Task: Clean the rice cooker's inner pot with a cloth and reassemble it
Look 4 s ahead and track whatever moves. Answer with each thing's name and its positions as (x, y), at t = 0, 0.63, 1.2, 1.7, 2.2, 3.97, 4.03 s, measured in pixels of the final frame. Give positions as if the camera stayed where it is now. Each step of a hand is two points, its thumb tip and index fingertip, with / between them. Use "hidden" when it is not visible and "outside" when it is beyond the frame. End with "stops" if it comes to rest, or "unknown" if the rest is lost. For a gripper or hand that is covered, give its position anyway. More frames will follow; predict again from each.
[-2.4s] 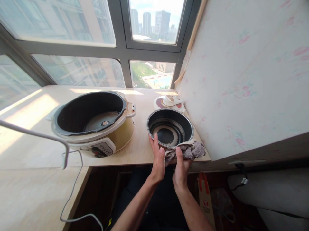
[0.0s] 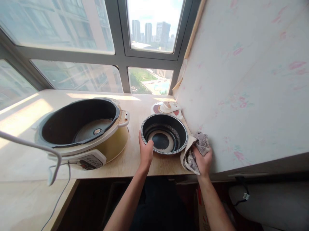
black inner pot: (164, 135) (163, 135) (165, 136) (172, 135) (161, 96) (85, 119) (86, 121)
gray patterned cloth: (195, 151) (190, 154) (182, 143) stops
left hand: (152, 139)/(140, 128) (152, 142)/(142, 128) (152, 143)/(143, 128) (156, 143)/(145, 125) (120, 99)/(107, 67) (48, 126)/(44, 116) (50, 128)/(45, 118)
right hand: (193, 144)/(201, 142) (188, 149)/(188, 138) (194, 135)/(192, 129) (194, 127)/(193, 121) (191, 89)/(201, 74) (105, 111)/(112, 95) (106, 113)/(112, 97)

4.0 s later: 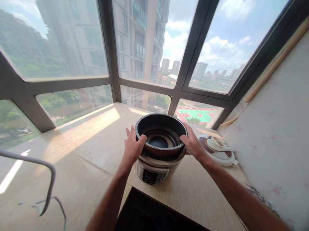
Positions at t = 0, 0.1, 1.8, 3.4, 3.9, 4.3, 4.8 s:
black inner pot: (161, 136) (160, 137) (196, 149) stops
white and gold rice cooker body: (157, 162) (157, 162) (161, 159) hidden (184, 163) (191, 160) (189, 164)
white and maroon cooker lid: (217, 148) (217, 148) (217, 148) (214, 146) (212, 148) (213, 148) (217, 139)
left hand: (144, 135)/(138, 126) (144, 137)/(136, 127) (139, 136)/(134, 131) unknown
right hand: (179, 135)/(182, 122) (179, 136)/(181, 123) (194, 143)/(191, 142) (211, 137)/(216, 135) (211, 138)/(214, 138) (211, 138)/(214, 138) (218, 131)/(221, 131)

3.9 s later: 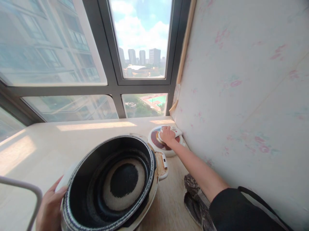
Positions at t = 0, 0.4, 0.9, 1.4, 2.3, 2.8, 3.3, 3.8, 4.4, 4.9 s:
white and gold rice cooker body: (116, 196) (117, 193) (119, 197) (119, 203) (113, 219) (116, 218) (118, 217) (119, 218) stops
white and maroon cooker lid: (165, 139) (166, 139) (165, 130) (156, 119) (119, 172) stops
left hand: (79, 185)/(78, 164) (68, 179)/(71, 171) (70, 170)/(78, 157) (68, 170)/(78, 158) (67, 175)/(78, 160) stops
right hand: (161, 131)/(165, 128) (161, 131)/(164, 129) (163, 122)/(167, 121) (153, 101)/(159, 105) (104, 153)/(116, 148) (101, 155)/(114, 148) (101, 160)/(110, 149) (101, 158)/(109, 146) (103, 163)/(107, 153) (101, 164)/(104, 157)

